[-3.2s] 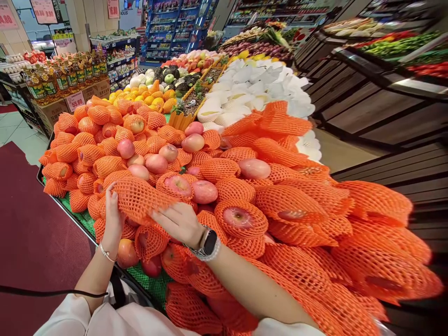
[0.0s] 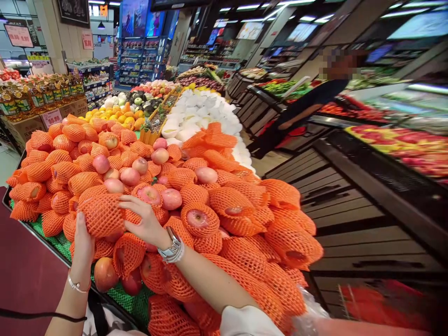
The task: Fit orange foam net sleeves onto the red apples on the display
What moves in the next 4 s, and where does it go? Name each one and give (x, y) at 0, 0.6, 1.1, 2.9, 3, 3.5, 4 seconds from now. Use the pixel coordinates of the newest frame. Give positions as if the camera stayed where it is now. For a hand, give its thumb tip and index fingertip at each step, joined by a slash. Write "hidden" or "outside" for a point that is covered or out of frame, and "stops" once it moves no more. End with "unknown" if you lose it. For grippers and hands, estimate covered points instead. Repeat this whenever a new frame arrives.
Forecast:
apple in orange foam net sleeve: (103, 214) (101, 220) (93, 203) stops
orange foam net sleeve: hidden hidden hidden (192, 114) (159, 138) (111, 228) (113, 238)
right hand: (121, 219)/(112, 208) (118, 216)/(108, 210) (139, 190)/(131, 189) (221, 114)/(208, 113) (194, 132)/(184, 134) (128, 218)/(121, 220) (126, 243)/(118, 255)

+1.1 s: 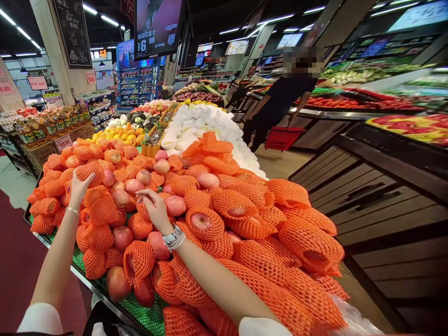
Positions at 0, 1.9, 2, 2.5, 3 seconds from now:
orange foam net sleeve: hidden (182, 130) (155, 151) (120, 233) (122, 241)
left hand: (93, 174)/(84, 167) (78, 217)/(76, 210) (88, 213)/(87, 207) (105, 231)/(106, 229) (109, 236)/(110, 229)
right hand: (142, 197)/(135, 196) (204, 128)/(195, 128) (182, 144)/(175, 147) (134, 223)/(129, 225) (133, 244)/(127, 256)

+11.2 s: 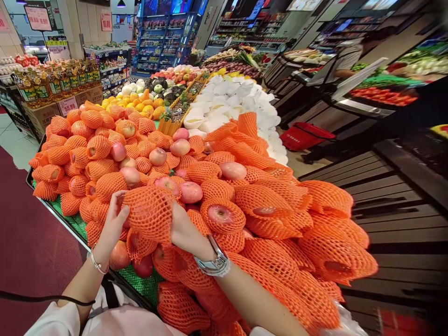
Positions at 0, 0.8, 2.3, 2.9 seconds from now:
orange foam net sleeve: (148, 212) (147, 216) (141, 146) (141, 151)
red apple: (148, 212) (147, 216) (141, 146) (141, 151)
orange foam net sleeve: hidden hidden (254, 143) (148, 200)
left hand: (128, 203)/(127, 193) (134, 216)/(132, 200) (147, 158)/(147, 140) (135, 190)/(128, 190)
right hand: (147, 219)/(143, 201) (160, 221)/(153, 213) (246, 139)/(245, 144) (159, 200)/(151, 182)

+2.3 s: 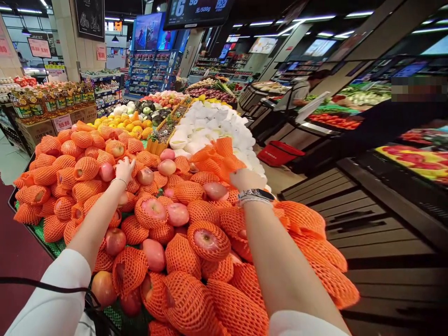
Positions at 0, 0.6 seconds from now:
orange foam net sleeve: (129, 166) (123, 177)
red apple: (129, 166) (123, 177)
orange foam net sleeve: (230, 168) (130, 227)
left hand: (135, 178)/(134, 160) (118, 217)/(112, 215)
right hand: (222, 164)/(222, 168) (141, 228)/(133, 209)

